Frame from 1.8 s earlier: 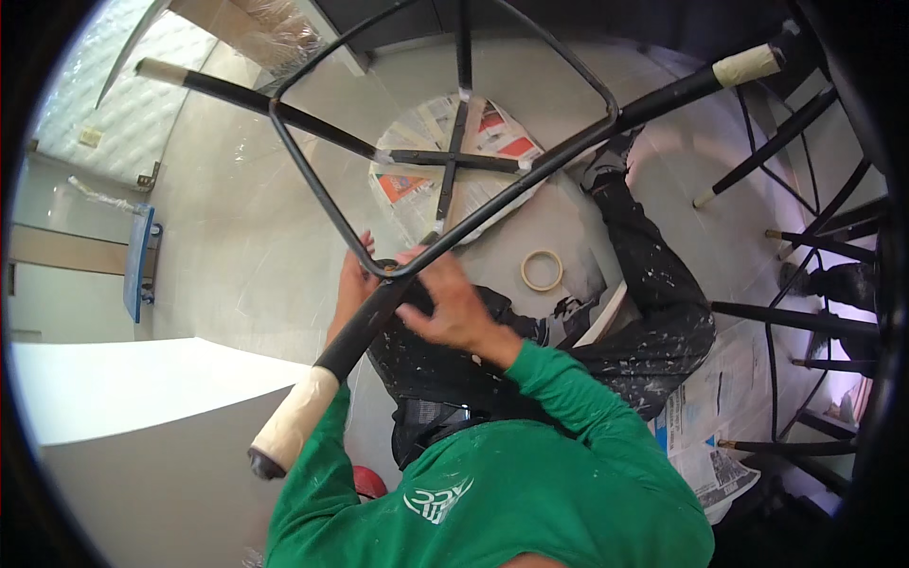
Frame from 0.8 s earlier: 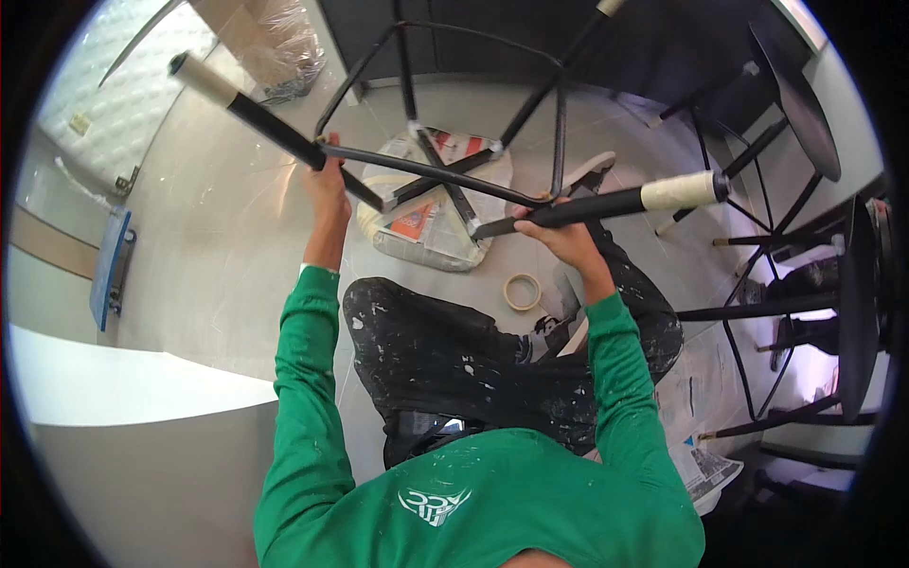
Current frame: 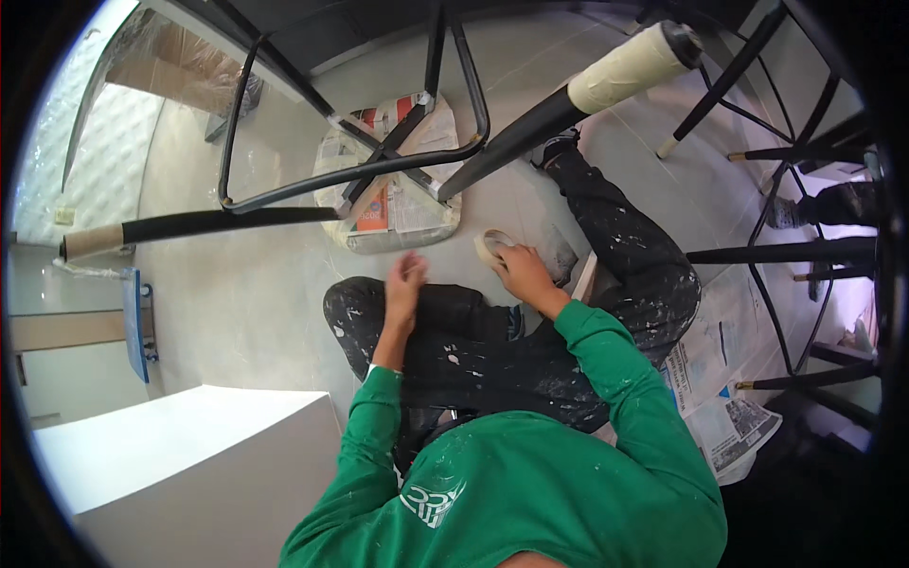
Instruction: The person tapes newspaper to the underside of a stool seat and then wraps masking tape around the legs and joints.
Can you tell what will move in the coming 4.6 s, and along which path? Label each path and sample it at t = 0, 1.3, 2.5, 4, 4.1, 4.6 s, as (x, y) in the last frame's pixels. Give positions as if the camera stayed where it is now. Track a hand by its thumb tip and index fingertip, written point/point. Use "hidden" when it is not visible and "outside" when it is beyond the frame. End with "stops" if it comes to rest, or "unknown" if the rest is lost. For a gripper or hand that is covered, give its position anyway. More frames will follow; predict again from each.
roll of masking tape: (496, 250) (495, 264) hidden (517, 267) stops
left hand: (416, 260)/(408, 250) (455, 235)/(453, 234) (454, 237)/(436, 234) (448, 205)/(452, 213) (450, 204)/(454, 212) (455, 199)/(461, 198)
right hand: (501, 269)/(499, 260) (485, 262)/(486, 252) (501, 261)/(504, 237) (450, 199)/(459, 197) (451, 198)/(460, 195) (456, 190)/(457, 184)

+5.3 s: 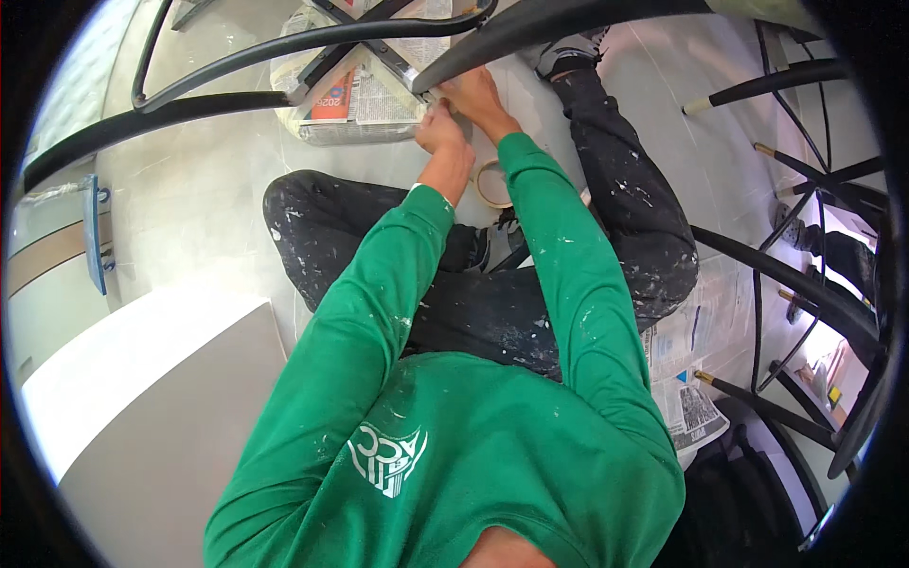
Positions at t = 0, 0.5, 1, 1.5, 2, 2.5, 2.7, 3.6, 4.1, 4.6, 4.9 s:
left hand: (441, 99)/(445, 103) (439, 99)/(440, 105) (435, 100)/(437, 106) (433, 102)/(435, 112) (431, 101)/(434, 106) (431, 101)/(430, 113) (434, 107)/(431, 120) (422, 107)/(416, 107) (428, 108)/(426, 111) (422, 107)/(421, 108) (417, 104)/(415, 108)

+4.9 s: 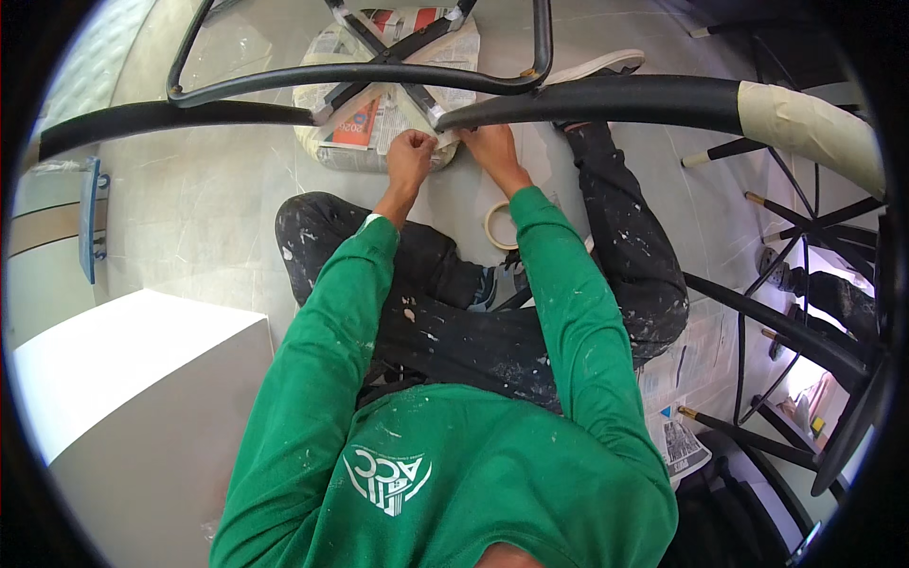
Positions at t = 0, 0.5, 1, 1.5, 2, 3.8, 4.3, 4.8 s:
left hand: (435, 139)/(432, 142) (432, 136)/(427, 139) (437, 131)/(425, 139) (438, 129)/(425, 140) (433, 129)/(428, 137) (454, 167)/(439, 136) stops
right hand: (460, 129)/(462, 116) (457, 126)/(460, 115) (452, 124)/(463, 108) (450, 121)/(463, 104) (459, 121)/(464, 115) (467, 151)/(455, 132) (473, 142)/(463, 121) (495, 176)/(497, 162)

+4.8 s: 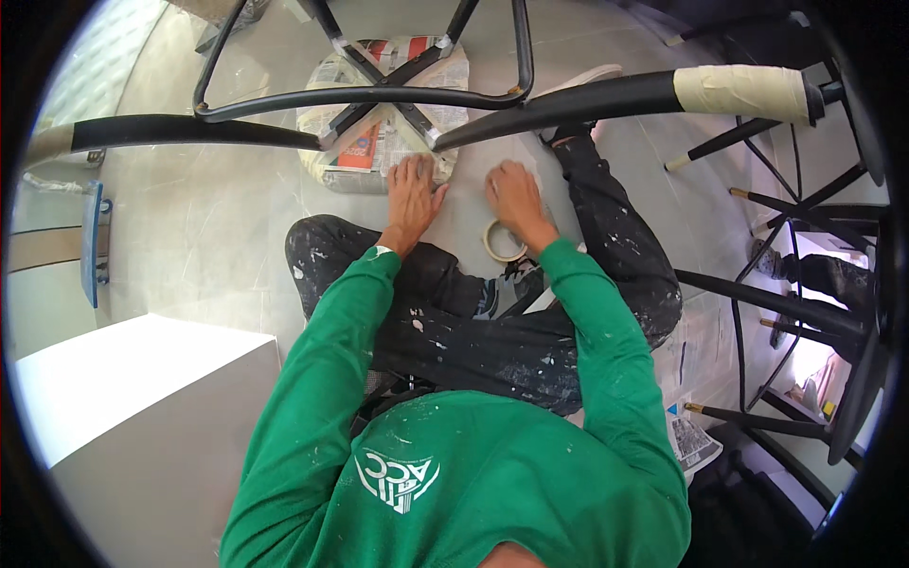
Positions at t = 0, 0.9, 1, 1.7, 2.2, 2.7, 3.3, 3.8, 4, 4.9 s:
roll of masking tape: (504, 240) (478, 230) (484, 232) stops
left hand: (446, 186)/(430, 157) (458, 217)/(457, 212) (459, 218)/(459, 216) (464, 212)/(448, 209) (434, 198)/(434, 197) (442, 184)/(441, 186) (440, 161)/(435, 163) (441, 165)/(413, 161) (439, 165)/(412, 167) (468, 203)/(437, 167)
right hand: (491, 194)/(492, 180) (481, 249)/(482, 228) (484, 244)/(484, 219) (473, 232)/(473, 225) (474, 210)/(484, 197) (461, 186)/(470, 184) (453, 155)/(457, 148) (450, 158)/(455, 147) (455, 150)/(464, 140) (455, 153)/(458, 152)

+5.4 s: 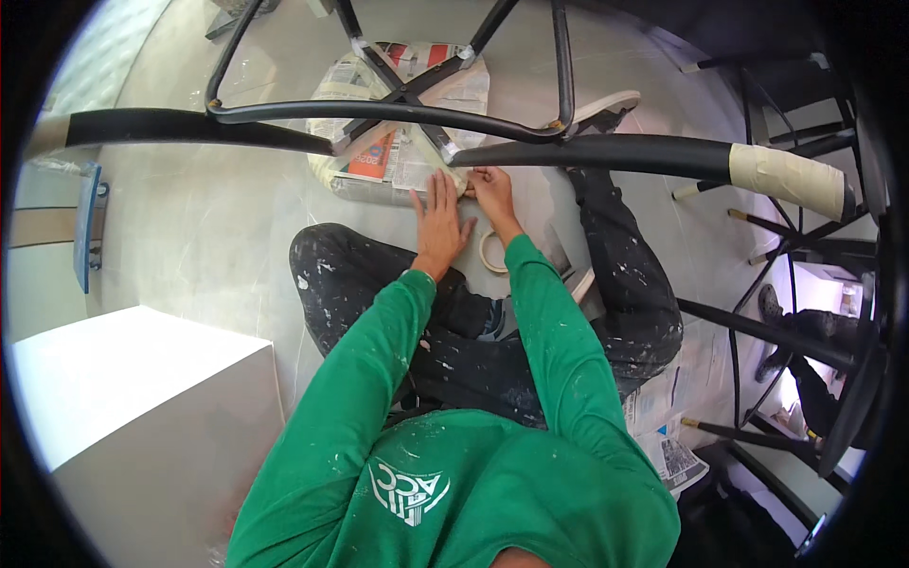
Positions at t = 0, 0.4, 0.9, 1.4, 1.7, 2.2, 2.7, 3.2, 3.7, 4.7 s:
roll of masking tape: (494, 251) (494, 251) (505, 248) (471, 250) (469, 261) (462, 259) (468, 263) (501, 245) stops
left hand: (475, 219)/(448, 176) (467, 218)/(441, 172) (451, 233)/(439, 198) (461, 239)/(457, 225) (449, 236)/(455, 235) (443, 236)/(444, 236) (456, 239)/(433, 227) (400, 202)/(392, 204) (409, 201)/(405, 203) (398, 175)/(398, 171)
right hand: (466, 169)/(468, 171) (475, 160)/(466, 169) (492, 263)/(501, 251) (478, 264)/(483, 260) (474, 277)/(478, 269) (467, 269)/(472, 238) (462, 247)/(467, 252) (473, 246)/(477, 220) (421, 207)/(422, 215) (401, 184)/(400, 188)

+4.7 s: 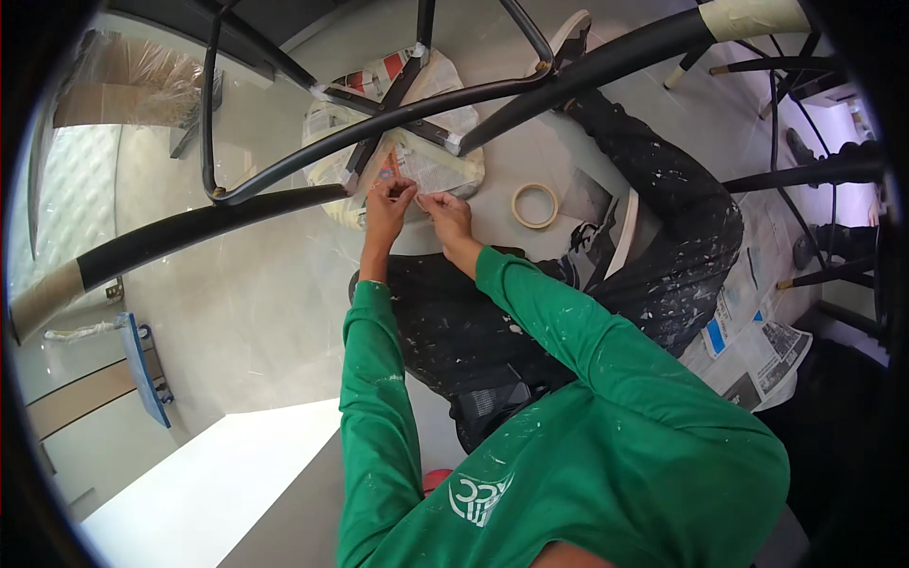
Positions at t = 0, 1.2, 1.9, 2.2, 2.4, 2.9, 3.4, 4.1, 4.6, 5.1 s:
roll of masking tape: (534, 204) (534, 204) (534, 204) (534, 204) (534, 204) (534, 204) (533, 202) (493, 218) (502, 237) (501, 233)
left hand: (414, 188)/(413, 185) (408, 190)/(405, 180) (416, 191)/(412, 188) (416, 191)/(413, 187) (416, 191)/(409, 180) (417, 186)/(408, 165) (423, 213)/(420, 175) (484, 221)/(476, 203) (475, 225)/(475, 224) (487, 215)/(475, 219)
right hand: (421, 195)/(422, 199) (419, 207)/(421, 211) (421, 193)/(424, 205) (422, 192)/(428, 204) (422, 193)/(429, 204) (426, 206)/(432, 216) (517, 220)/(524, 212) (507, 243)/(510, 231) (506, 248)/(498, 213) (495, 227)/(501, 225)

